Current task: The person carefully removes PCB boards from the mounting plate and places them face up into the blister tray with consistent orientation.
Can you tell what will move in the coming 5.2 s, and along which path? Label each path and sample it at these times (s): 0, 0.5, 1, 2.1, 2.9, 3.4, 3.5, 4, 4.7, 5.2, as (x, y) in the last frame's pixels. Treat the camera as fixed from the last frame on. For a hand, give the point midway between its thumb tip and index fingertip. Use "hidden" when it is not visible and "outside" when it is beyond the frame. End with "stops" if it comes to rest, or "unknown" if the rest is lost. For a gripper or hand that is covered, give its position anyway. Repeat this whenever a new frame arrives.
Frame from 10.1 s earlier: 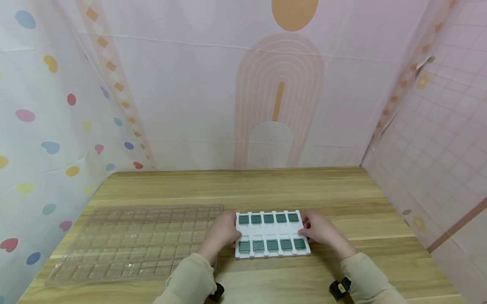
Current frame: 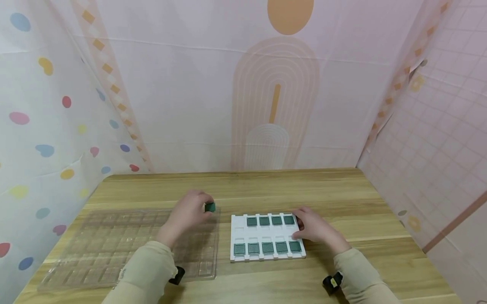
small green PCB board: (210, 207) (199, 204) (191, 207) (187, 212) (187, 214) (187, 214) (187, 214) (187, 215) (188, 216) hidden
left hand: (201, 208) (191, 206) (182, 207) (179, 213) (179, 214) (178, 214) (178, 214) (180, 212) (181, 206) (190, 202)

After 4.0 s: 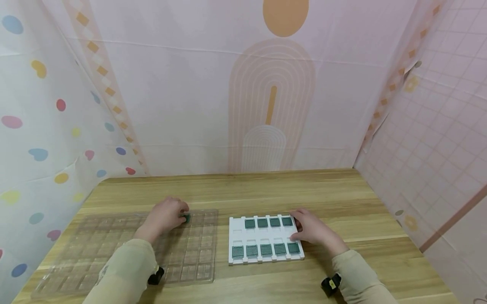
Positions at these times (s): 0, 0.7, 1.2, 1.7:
left hand: (177, 215) (179, 209) (188, 205) (201, 209)

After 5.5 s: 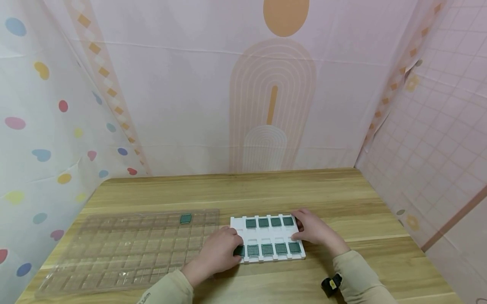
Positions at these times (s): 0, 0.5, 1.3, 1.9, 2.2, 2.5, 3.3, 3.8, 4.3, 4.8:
small green PCB board: (239, 251) (237, 249) (236, 248) (231, 239) (226, 231) (221, 224) (208, 209) (204, 205) (200, 206) (200, 208)
left hand: (228, 251) (228, 249) (228, 247) (222, 240) (218, 231) (214, 225) (200, 211) (196, 206) (193, 207) (192, 209)

